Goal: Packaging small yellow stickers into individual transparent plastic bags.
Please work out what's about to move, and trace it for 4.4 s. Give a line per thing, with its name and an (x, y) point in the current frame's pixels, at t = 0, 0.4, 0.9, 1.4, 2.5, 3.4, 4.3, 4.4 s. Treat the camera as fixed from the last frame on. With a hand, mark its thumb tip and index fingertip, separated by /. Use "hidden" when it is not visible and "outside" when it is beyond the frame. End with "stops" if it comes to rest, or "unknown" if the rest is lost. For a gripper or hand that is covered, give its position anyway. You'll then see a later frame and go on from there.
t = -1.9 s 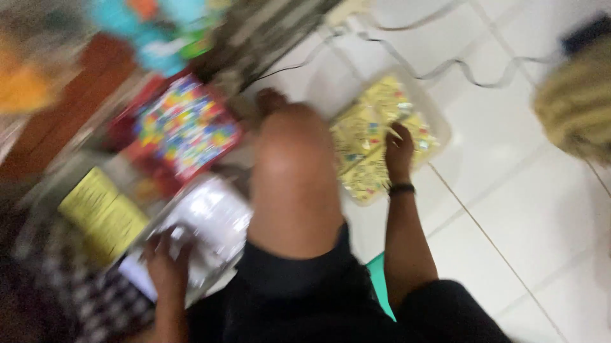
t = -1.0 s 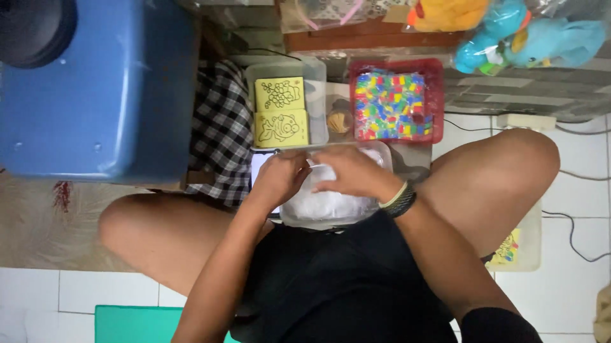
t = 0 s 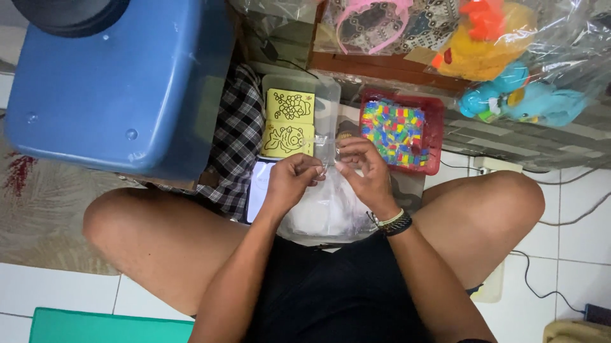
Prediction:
yellow grape sticker: (290, 106) (290, 106) (290, 106) (290, 106) (289, 108) (298, 101) (357, 133) (359, 136)
transparent plastic bag: (326, 157) (325, 171) (340, 144) (332, 179) (313, 189) (311, 172) (341, 185) (341, 185)
left hand: (320, 171)/(321, 164) (323, 176)/(321, 168) (322, 171)/(308, 135) (328, 185)/(328, 164) (310, 197)/(314, 190) (300, 182)/(304, 170) (336, 186)/(338, 178) (335, 186)/(336, 178)
right hand: (335, 163)/(342, 147) (327, 170)/(328, 160) (346, 154)/(350, 157) (336, 173)/(339, 177) (291, 121)/(310, 121) (307, 115)/(317, 110) (379, 128)/(378, 131) (381, 129)/(378, 129)

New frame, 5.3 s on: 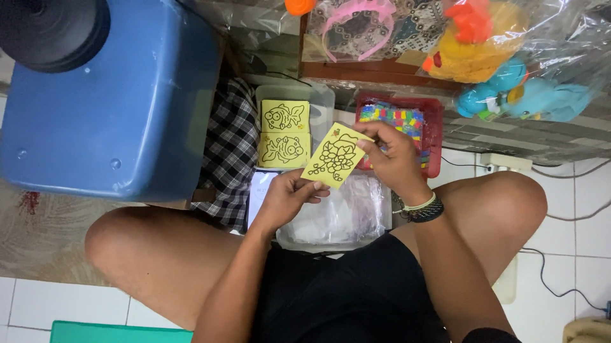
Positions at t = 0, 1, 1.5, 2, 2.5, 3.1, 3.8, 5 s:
yellow grape sticker: (337, 155) (316, 191) (316, 194) (307, 179) (300, 175) (324, 186) (322, 186) (321, 181)
transparent plastic bag: (320, 193) (316, 189) (314, 190) (306, 174) (301, 170) (324, 180) (322, 184) (321, 176)
small multicolored paint strip: hidden hidden hidden hidden (391, 126) (373, 162) (341, 172) (322, 192)
left hand: (317, 185)/(320, 179) (317, 183)/(313, 187) (318, 187)/(315, 169) (310, 179)/(302, 173) (303, 175)/(295, 171) (321, 188)/(315, 178) (323, 189)/(321, 176) (312, 179)/(312, 151)
right hand: (358, 142)/(354, 128) (326, 174)/(325, 165) (322, 173)/(326, 168) (369, 151)/(375, 135) (393, 126)/(398, 122) (359, 163)/(363, 160) (341, 176)/(339, 169) (338, 150)/(337, 159)

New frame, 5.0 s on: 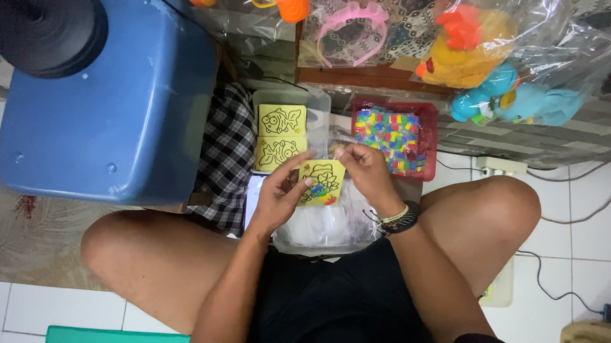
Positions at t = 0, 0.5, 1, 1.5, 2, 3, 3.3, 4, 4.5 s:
yellow grape sticker: (321, 183) (311, 182) (310, 181) (316, 177) (389, 183) (444, 266) (452, 275) hidden hidden
transparent plastic bag: (321, 178) (311, 181) (310, 181) (316, 177) (389, 183) (444, 266) (452, 275) hidden hidden
left hand: (313, 180)/(312, 153) (299, 172)/(300, 155) (296, 170)/(292, 167) (283, 168)/(280, 165) (287, 168)/(291, 155) (298, 215)/(305, 189) (294, 213)/(295, 187) (320, 208)/(323, 207) (302, 175)/(305, 173)
right hand: (338, 152)/(337, 161) (323, 170)/(319, 149) (321, 166)/(323, 162) (332, 165)/(336, 168) (372, 162)/(372, 158) (450, 263)/(468, 259) (431, 269)/(451, 262) (595, 201)/(609, 192) (350, 160)/(349, 147)

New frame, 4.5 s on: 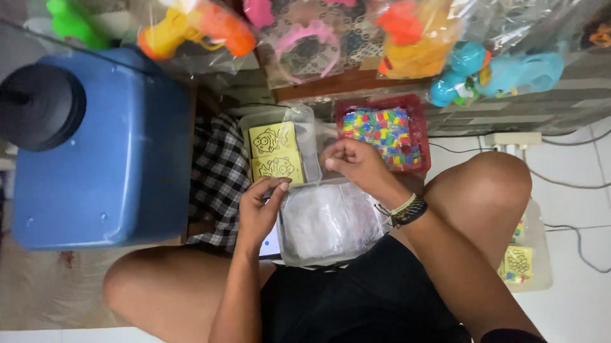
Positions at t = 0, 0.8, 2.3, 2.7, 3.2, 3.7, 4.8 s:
transparent plastic bag: (307, 170) (307, 166) (259, 168) (241, 159) (234, 161) (234, 161) (244, 165)
left hand: (287, 186)/(290, 183) (298, 195)/(298, 188) (239, 177)/(236, 171) (231, 174)/(229, 170) (228, 175)/(228, 170) (228, 179)/(227, 172) (238, 179)/(235, 171)
right hand: (328, 165)/(325, 153) (313, 166)/(312, 164) (281, 161)/(275, 157) (284, 169)/(281, 153) (280, 160)/(285, 152) (298, 150)/(303, 152) (291, 145)/(301, 147)

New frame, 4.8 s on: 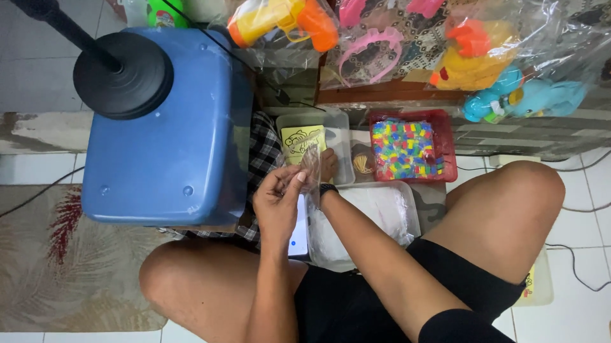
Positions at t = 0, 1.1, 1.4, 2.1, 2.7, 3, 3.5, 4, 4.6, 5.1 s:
yellow fish sticker: (309, 171) (371, 162) (357, 188) (360, 180) (389, 135) (379, 149) (380, 158) (355, 187) (345, 207) (344, 204)
transparent plastic bag: (309, 162) (322, 162) (353, 166) (339, 181) (341, 194) (349, 198) (349, 198) (344, 205) (345, 206) (344, 200)
left hand: (304, 175)/(299, 167) (315, 175)/(314, 171) (340, 172)/(344, 166) (331, 183)/(329, 177) (333, 186)/(330, 179) (345, 192)/(341, 184) (347, 196)/(346, 187) (346, 199)/(344, 194) (346, 195)/(344, 189) (346, 195)/(343, 184)
right hand: (313, 151)/(323, 155) (393, 159)/(381, 153) (357, 158)/(356, 180) (366, 170)/(363, 172) (404, 135)/(404, 128) (395, 143)/(397, 135) (386, 149)/(383, 142) (366, 169)/(357, 162) (355, 192)/(352, 187) (356, 183)/(356, 181)

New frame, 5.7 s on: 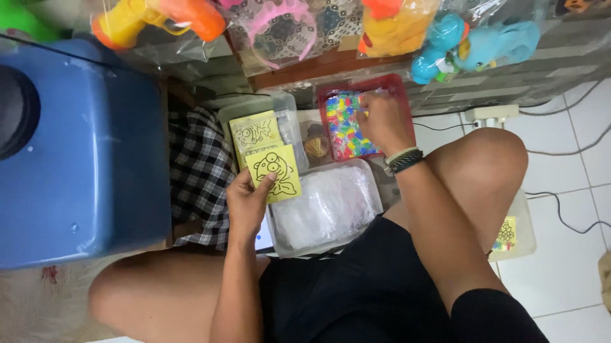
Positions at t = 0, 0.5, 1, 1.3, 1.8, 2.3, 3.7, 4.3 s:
yellow fish sticker: (273, 173) (271, 174) (275, 174) (279, 175) (291, 180) (298, 183) (286, 174) (297, 176)
transparent plastic bag: (272, 169) (270, 169) (274, 169) (279, 170) (292, 172) (299, 176) (286, 168) (296, 170)
small multicolored paint strip: hidden hidden hidden hidden (344, 128) (326, 150) (283, 165) (297, 180)
left hand: (274, 175)/(270, 171) (270, 175)/(267, 173) (275, 176)/(272, 176) (278, 178)/(274, 177) (287, 186)/(284, 185) (293, 189)/(291, 185) (287, 178)/(284, 176) (295, 185)/(278, 154)
right hand: (356, 115)/(363, 112) (373, 134)/(373, 130) (351, 141)/(358, 129) (366, 123)/(364, 120) (338, 135)/(333, 120) (319, 154)/(315, 152) (308, 158)/(307, 130) (307, 148)/(306, 155)

